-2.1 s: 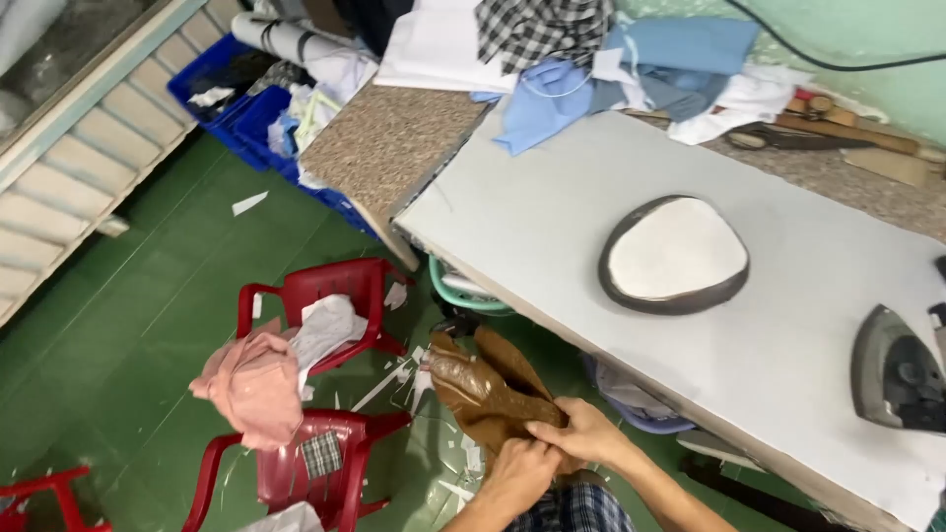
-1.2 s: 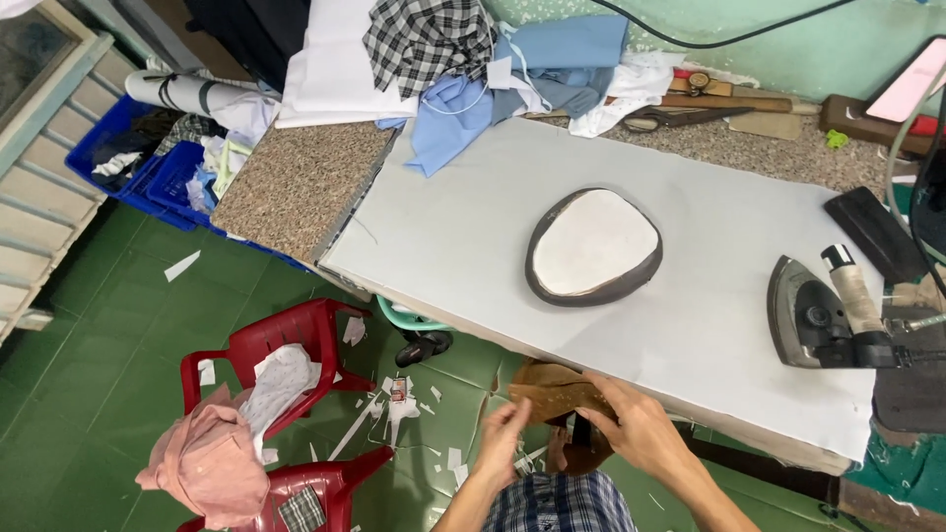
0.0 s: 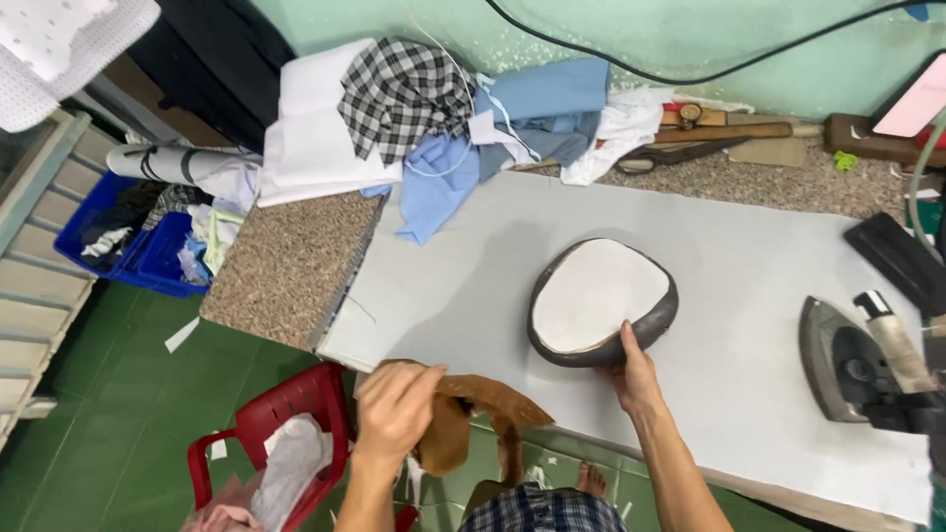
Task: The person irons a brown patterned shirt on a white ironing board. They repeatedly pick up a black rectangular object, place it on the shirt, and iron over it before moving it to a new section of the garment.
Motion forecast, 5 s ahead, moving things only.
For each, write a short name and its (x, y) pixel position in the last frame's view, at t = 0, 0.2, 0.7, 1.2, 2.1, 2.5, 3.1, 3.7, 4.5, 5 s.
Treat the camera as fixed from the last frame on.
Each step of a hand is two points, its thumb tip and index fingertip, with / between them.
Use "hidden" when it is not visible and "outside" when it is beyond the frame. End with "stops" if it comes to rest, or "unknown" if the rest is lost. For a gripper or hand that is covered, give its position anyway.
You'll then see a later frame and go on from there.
brown patterned shirt: (466, 414) (453, 397) (440, 386) (498, 294) (523, 316) stops
white-topped oval pressing pad: (602, 301) (570, 280) (481, 222) stops
steam iron: (863, 366) (863, 366) (863, 366) (863, 366) (863, 366) (856, 364) (652, 422) (662, 402) (666, 386) (673, 306)
left hand: (434, 371)/(442, 370) (429, 347)/(437, 349) (401, 327)/(417, 322) (590, 139)/(578, 155) (627, 367)/(639, 290) (629, 364)/(642, 287) (618, 364)/(640, 289) (599, 373)/(593, 332) (642, 290)/(659, 257) (623, 305)/(654, 246)
right hand: (625, 323)/(612, 332) (577, 298)/(578, 299) (461, 413)/(459, 387) (554, 427)/(548, 421) (833, 409)/(911, 373) (863, 332)/(871, 336) (649, 400)/(672, 409) (659, 368)/(678, 384) (656, 367)/(679, 385) (665, 285)/(689, 303)

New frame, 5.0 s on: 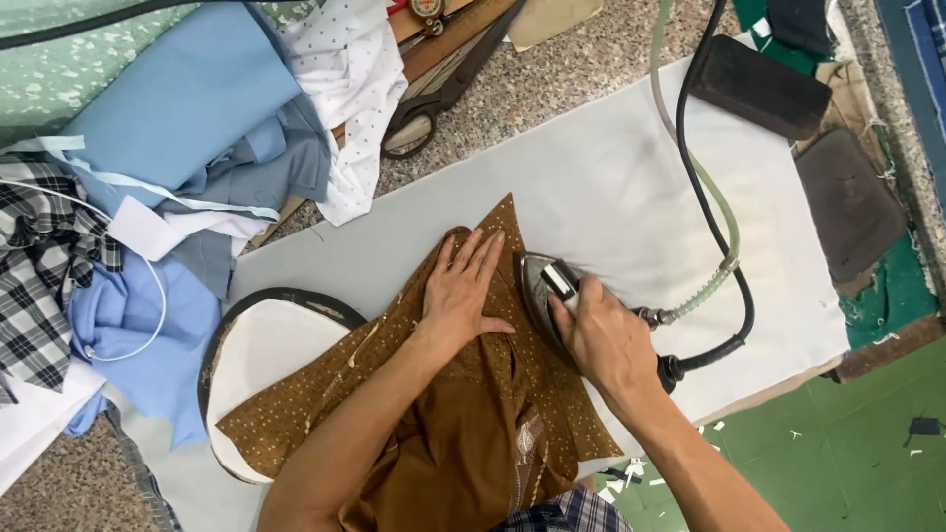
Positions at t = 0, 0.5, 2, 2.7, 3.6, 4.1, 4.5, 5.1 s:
steam iron: (566, 307) (538, 258) (555, 263) (561, 308) (524, 223) (574, 336) (618, 428) (612, 409)
black rectangular block: (760, 87) (760, 87) (765, 263) (583, 520) (513, 486) (503, 277) (540, 280) (526, 246)
left hand: (515, 336)/(503, 238) (517, 338)/(487, 231) (890, 275)/(886, 249) (593, 512)/(599, 470) (449, 467)/(515, 414) (513, 281)/(500, 217) (492, 279)/(558, 268) (475, 246)/(541, 233)
right hand: (549, 309)/(582, 304) (522, 246)/(559, 247) (526, 238)/(545, 217) (537, 267)/(570, 266) (484, 191)/(524, 185) (555, 319)/(581, 313) (599, 429)/(621, 426) (593, 411)/(617, 410)

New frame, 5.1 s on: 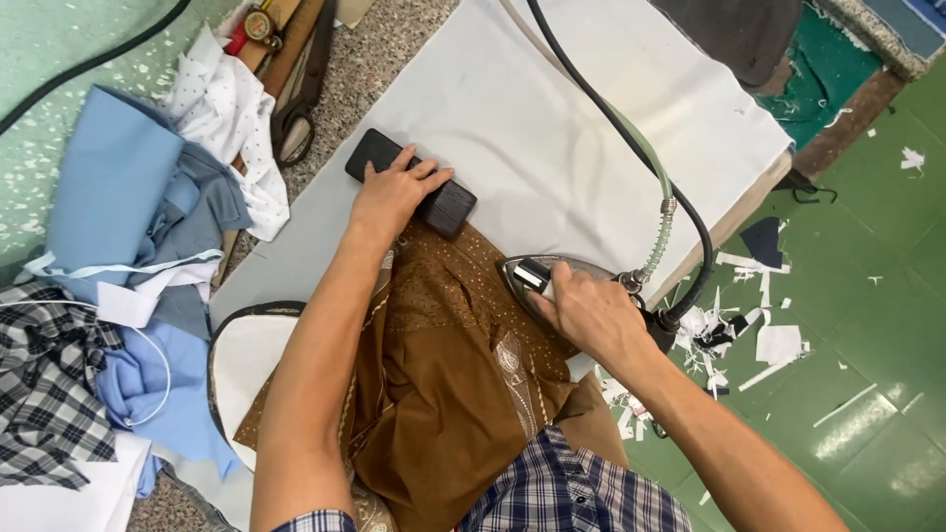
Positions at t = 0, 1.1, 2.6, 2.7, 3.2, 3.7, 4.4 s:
white-topped oval pressing pad: (254, 369) (254, 369) (254, 369) (254, 369) (254, 369) (254, 369) (283, 341)
steam iron: (559, 296) (512, 252) (623, 132) (654, 132) (635, 111) (600, 71) (605, 81)
black rectangular block: (411, 183) (261, 168) (521, 156) (533, 120) outside stops
left hand: (396, 212)/(448, 175) (253, 180)/(240, 143) (531, 150)/(501, 131) (537, 117)/(518, 97) (595, 169)/(576, 154) (601, 297)/(545, 308) (290, 456)/(307, 445)
right hand: (535, 301)/(564, 294) (477, 251)/(509, 245) (601, 102)/(624, 91) (637, 106)/(657, 91) (612, 80)/(638, 63) (649, 98)/(636, 46) (331, 334)/(326, 315)

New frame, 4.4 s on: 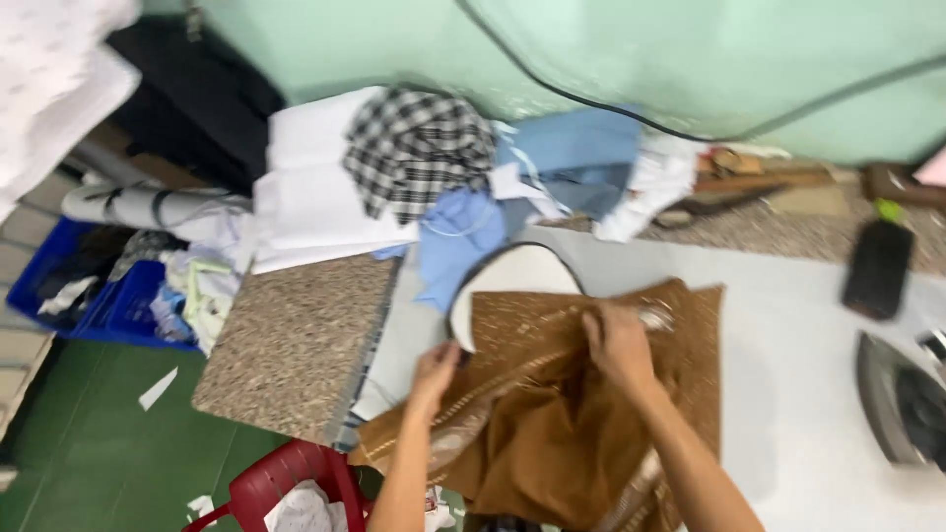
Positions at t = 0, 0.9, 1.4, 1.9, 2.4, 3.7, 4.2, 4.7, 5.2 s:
brown patterned shirt: (562, 406) (597, 408) (586, 399) (584, 448) (620, 515) (574, 494) (560, 476) (504, 447) (315, 360)
white-topped oval pressing pad: (514, 284) (430, 263) stops
left hand: (458, 338)/(455, 344) (644, 365)/(656, 351) (658, 406)/(695, 418) (655, 402)/(667, 406) (586, 459)/(627, 450) (707, 492)/(723, 485) outside/(707, 481) (405, 481)/(427, 466) (354, 231)/(380, 232)
right hand: (585, 317)/(593, 305) (663, 485)/(690, 474) (652, 476)/(698, 486) (707, 511)/(718, 500) outside outside/(811, 515) (792, 516)/(772, 493) (589, 525)/(604, 521) (493, 500)/(491, 474)

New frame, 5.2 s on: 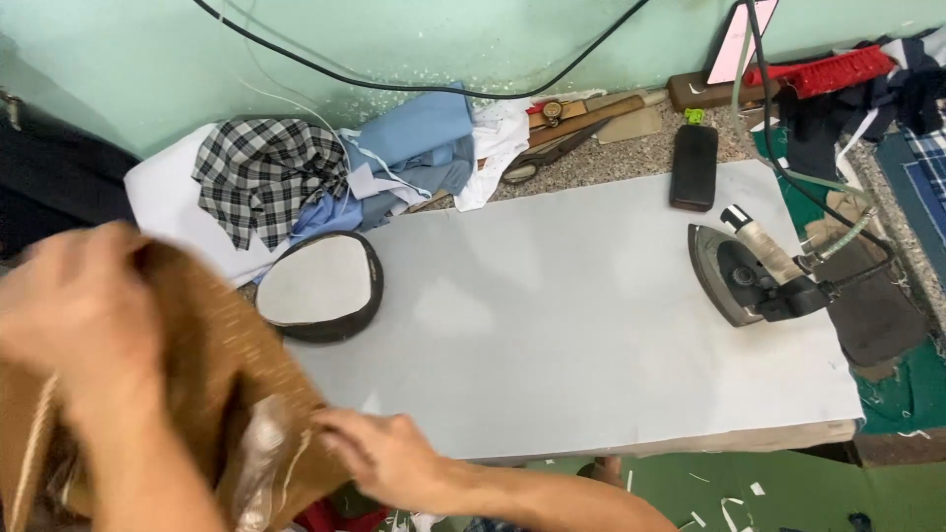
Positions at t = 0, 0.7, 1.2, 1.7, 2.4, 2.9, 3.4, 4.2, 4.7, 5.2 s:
brown patterned shirt: (192, 384) (403, 332) (409, 327) stops
steam iron: (751, 272) (751, 272) (751, 272) (751, 272) (751, 272) (751, 272) (751, 272) (743, 302) (622, 420) (607, 368)
left hand: (106, 244)/(133, 238) (565, 283)/(567, 254) (580, 374)/(575, 326) (583, 380)/(580, 327) (590, 383)/(581, 329) (586, 384)/(582, 331) (587, 376)/(581, 329) (579, 369)/(580, 329) (582, 362)/(581, 326) (567, 329)/(573, 305)
right hand: (327, 442)/(314, 420) (586, 374)/(582, 367) (612, 424)/(605, 408) (581, 425)/(584, 399) (583, 424)/(589, 415) (592, 417)/(588, 381) (665, 356)/(667, 330) (718, 283)/(733, 262) (605, 409)/(629, 396) (595, 360)/(623, 372)

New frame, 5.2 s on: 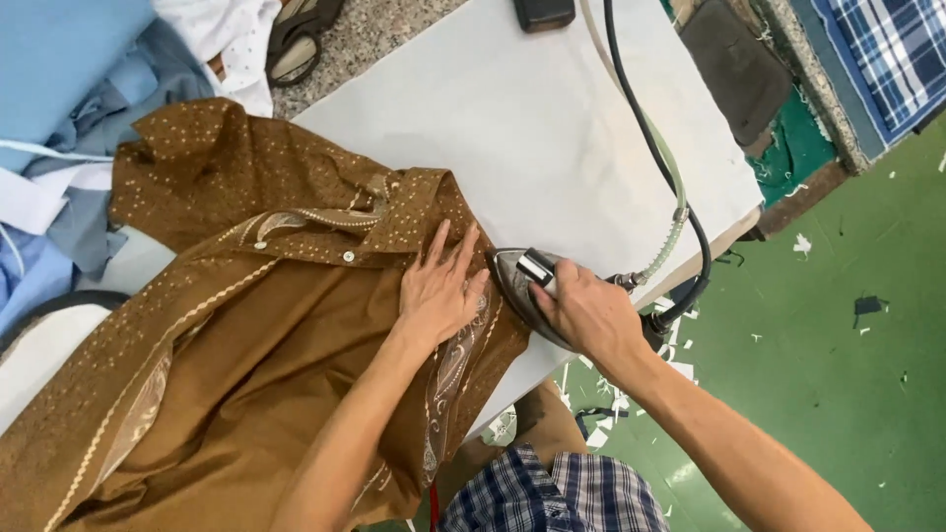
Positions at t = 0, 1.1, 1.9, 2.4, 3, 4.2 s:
brown patterned shirt: (266, 325) (266, 325) (320, 335) (295, 325) (293, 327) (286, 334)
steam iron: (550, 296) (565, 295) (564, 293) (556, 293) (534, 261) (554, 292)
left hand: (484, 271)/(473, 230) (410, 495)/(411, 462) (395, 527)/(335, 519) (461, 206)/(458, 163) (458, 202)/(448, 170) (434, 180)/(440, 144)
right hand: (533, 293)/(565, 288) (532, 257)/(556, 241) (534, 263)/(548, 241) (526, 283)/(555, 277) (515, 265)/(551, 263) (534, 285)/(551, 269)

